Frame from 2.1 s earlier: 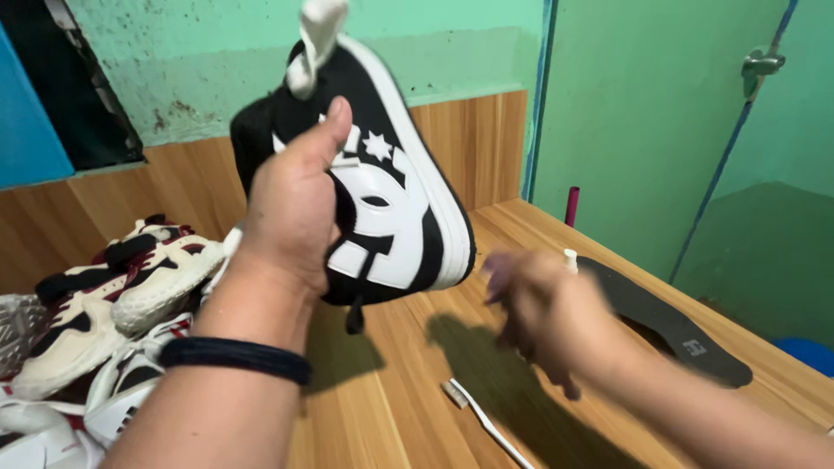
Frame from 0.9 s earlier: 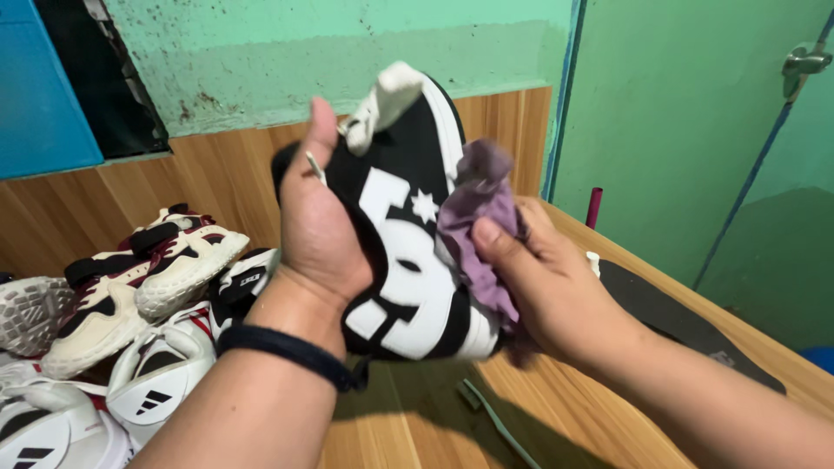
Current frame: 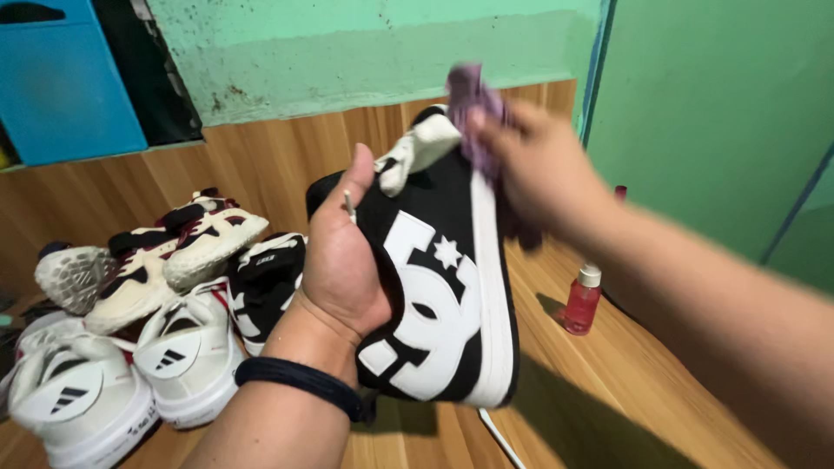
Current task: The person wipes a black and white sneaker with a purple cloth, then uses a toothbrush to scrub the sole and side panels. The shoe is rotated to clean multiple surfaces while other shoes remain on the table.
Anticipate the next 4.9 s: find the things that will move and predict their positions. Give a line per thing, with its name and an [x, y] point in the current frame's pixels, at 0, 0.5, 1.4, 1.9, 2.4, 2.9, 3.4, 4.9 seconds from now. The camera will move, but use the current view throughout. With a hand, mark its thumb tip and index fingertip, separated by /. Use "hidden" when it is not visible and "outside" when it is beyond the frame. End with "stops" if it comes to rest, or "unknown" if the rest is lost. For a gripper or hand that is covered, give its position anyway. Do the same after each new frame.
black and white DC sneaker: [427, 261] [465, 292] [415, 301] [389, 284] [405, 296] [386, 289] [380, 278] [358, 284]
purple cloth: [477, 120] [515, 198] [468, 133] [464, 208] [479, 166] [447, 227] [412, 283] [371, 302]
left hand: [365, 144]/[444, 145] [406, 164]/[489, 158] [393, 194]/[457, 198] [341, 170]/[397, 174] [352, 184]/[407, 190] [343, 180]/[397, 184] [336, 177]/[376, 186] [313, 176]/[369, 187]
right hand: [472, 117]/[466, 133] [497, 193]/[499, 182] [461, 119]/[457, 130] [458, 210]/[446, 227] [461, 138]/[454, 150] [431, 194]/[436, 196] [419, 287]/[413, 276] [385, 329]/[387, 282]

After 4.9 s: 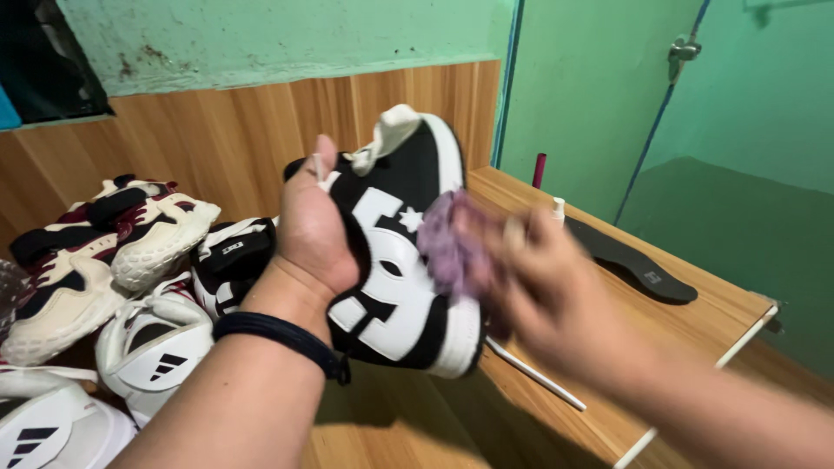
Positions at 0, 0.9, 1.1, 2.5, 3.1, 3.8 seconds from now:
black and white DC sneaker: [395, 241] [474, 192] [469, 184] [390, 167] stops
purple cloth: [447, 244] [584, 82] [593, 85] [548, 146] [538, 149] [540, 165]
left hand: [331, 129]/[398, 136] [342, 84]/[482, 120] [287, 91]/[440, 116] [499, 212]/[468, 269] [515, 212]/[504, 190] [507, 204]/[490, 184]
right hand: [474, 263]/[456, 223] [575, 43]/[545, 58] [587, 47]/[536, 66] [546, 151]/[549, 138] [535, 122]/[521, 98] [512, 101]/[517, 131]

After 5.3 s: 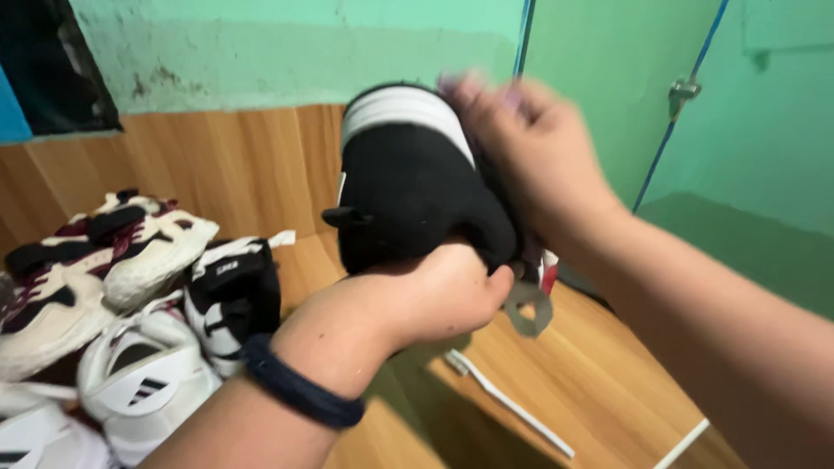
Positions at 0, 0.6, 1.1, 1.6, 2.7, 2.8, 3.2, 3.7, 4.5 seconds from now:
black and white DC sneaker: [420, 189] [550, 130] [520, 144] [458, 219] [474, 294] [454, 293] [465, 308] [427, 302] [509, 309]
purple cloth: [502, 104] [624, 247] [576, 244] [540, 247] [490, 167] [460, 190] [480, 198] [535, 314] [453, 168]
left hand: [508, 277]/[462, 302] [608, 163]/[595, 121] [546, 54]/[479, 58] [474, 99]/[446, 111] [459, 168]/[430, 187] [430, 170]/[404, 187] [444, 181]/[422, 203] [395, 174]/[377, 205] [483, 172]/[455, 204]
right hand: [478, 90]/[473, 118] [604, 161]/[521, 228] [580, 154]/[507, 203] [523, 217]/[514, 195] [477, 141]/[469, 149] [459, 186]/[456, 198] [475, 169]/[463, 160] [497, 279]/[471, 280] [459, 155]/[444, 168]

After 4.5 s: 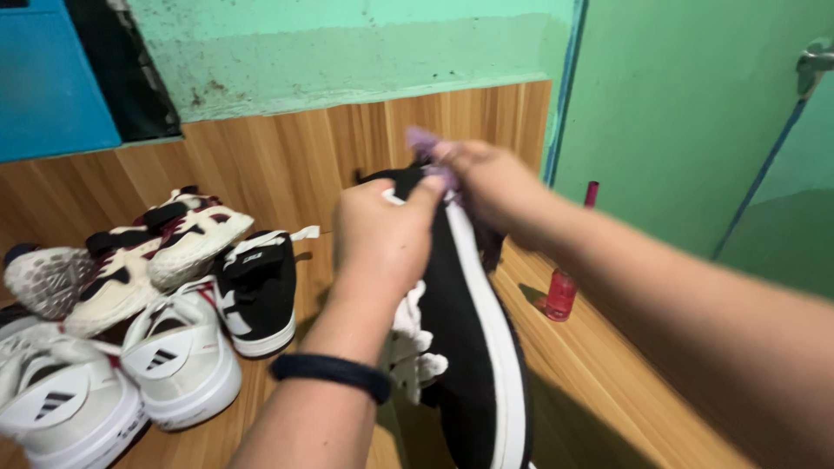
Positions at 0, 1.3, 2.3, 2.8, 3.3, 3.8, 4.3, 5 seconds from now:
black and white DC sneaker: [463, 319] [450, 306] [405, 278] [472, 314] [382, 278] [459, 318] [422, 303] [473, 318]
purple cloth: [443, 169] [435, 179] [437, 252] [431, 128] [460, 348] [384, 238] [374, 219] [442, 146]
left hand: [441, 177]/[419, 209] [402, 169]/[389, 193] [351, 161]/[345, 205] [434, 161]/[415, 224] [323, 145]/[325, 210] [350, 141]/[359, 176] [319, 146]/[334, 176] [420, 153]/[419, 206]
right hand: [444, 156]/[438, 169] [424, 147]/[419, 117] [458, 278]/[450, 223] [424, 110]/[410, 109] [511, 375]/[483, 377] [410, 267]/[389, 221] [421, 269]/[392, 243] [449, 142]/[439, 135]

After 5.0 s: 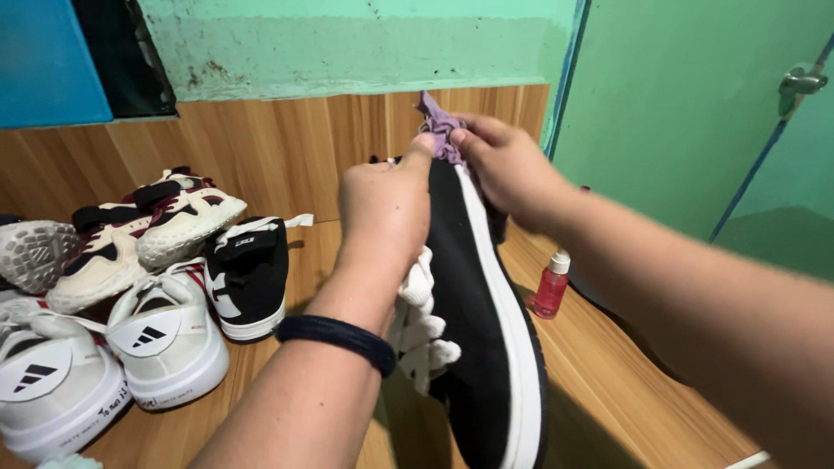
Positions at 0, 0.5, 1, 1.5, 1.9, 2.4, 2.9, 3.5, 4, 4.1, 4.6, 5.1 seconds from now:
black and white DC sneaker: [469, 306] [387, 248] [468, 298] [436, 310] [446, 302] [426, 288] [415, 218] [429, 218] [467, 227] [456, 225] [396, 218] [395, 210]
purple cloth: [446, 137] [480, 243] [476, 136] [434, 222] [472, 155] [528, 253] [488, 165] [498, 238] [452, 331] [456, 319] [464, 199] [458, 203]
left hand: [424, 141]/[420, 195] [316, 118]/[328, 183] [444, 132]/[433, 195] [373, 103]/[387, 178] [502, 160]/[468, 197] [494, 183]/[474, 200] [424, 113]/[402, 160] [452, 141]/[440, 172] [490, 169]/[482, 184] [429, 149]/[444, 193] [391, 194]/[418, 237] [337, 169]/[377, 187]
right hand: [453, 133]/[443, 127] [492, 240]/[481, 231] [480, 130]/[485, 121] [453, 225]/[439, 184] [471, 145]/[460, 156] [496, 172]/[470, 202] [494, 94]/[467, 103] [466, 154]/[444, 162] [472, 200]/[405, 236] [480, 183]/[414, 210] [428, 208]/[430, 159] [418, 209]/[443, 149]

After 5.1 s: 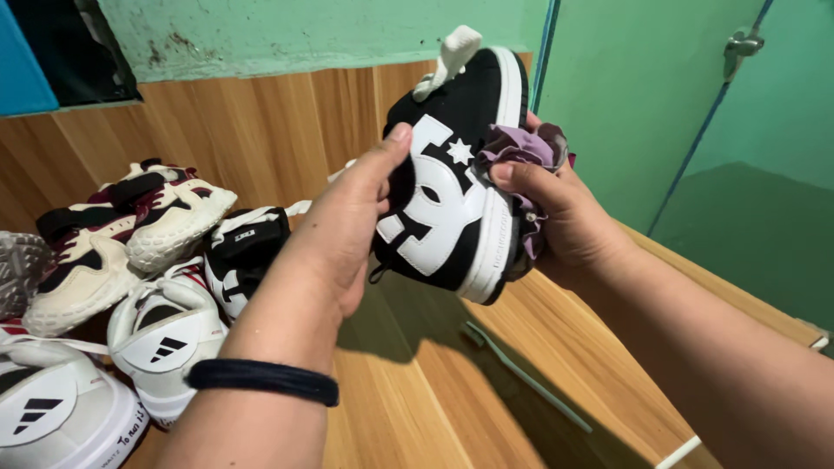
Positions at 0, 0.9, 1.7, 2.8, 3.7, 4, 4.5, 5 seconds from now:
black and white DC sneaker: [453, 176] [418, 204] [428, 223] [377, 194] [379, 196] [443, 212] [398, 189] [382, 176]
purple cloth: [525, 163] [492, 163] [459, 142] [516, 245] [468, 276] [459, 88] [499, 121] [482, 180]
left hand: [402, 133]/[418, 155] [425, 152]/[451, 162] [439, 184]/[454, 188] [388, 165]/[400, 164] [328, 132]/[369, 131] [397, 150]/[437, 149] [355, 126]/[389, 121] [325, 106]/[380, 91]
right hand: [496, 170]/[493, 109] [492, 165]/[460, 156] [453, 144]/[454, 125] [507, 235]/[506, 237] [492, 288]/[449, 278] [482, 113]/[454, 60] [513, 123]/[484, 72] [496, 187]/[451, 181]

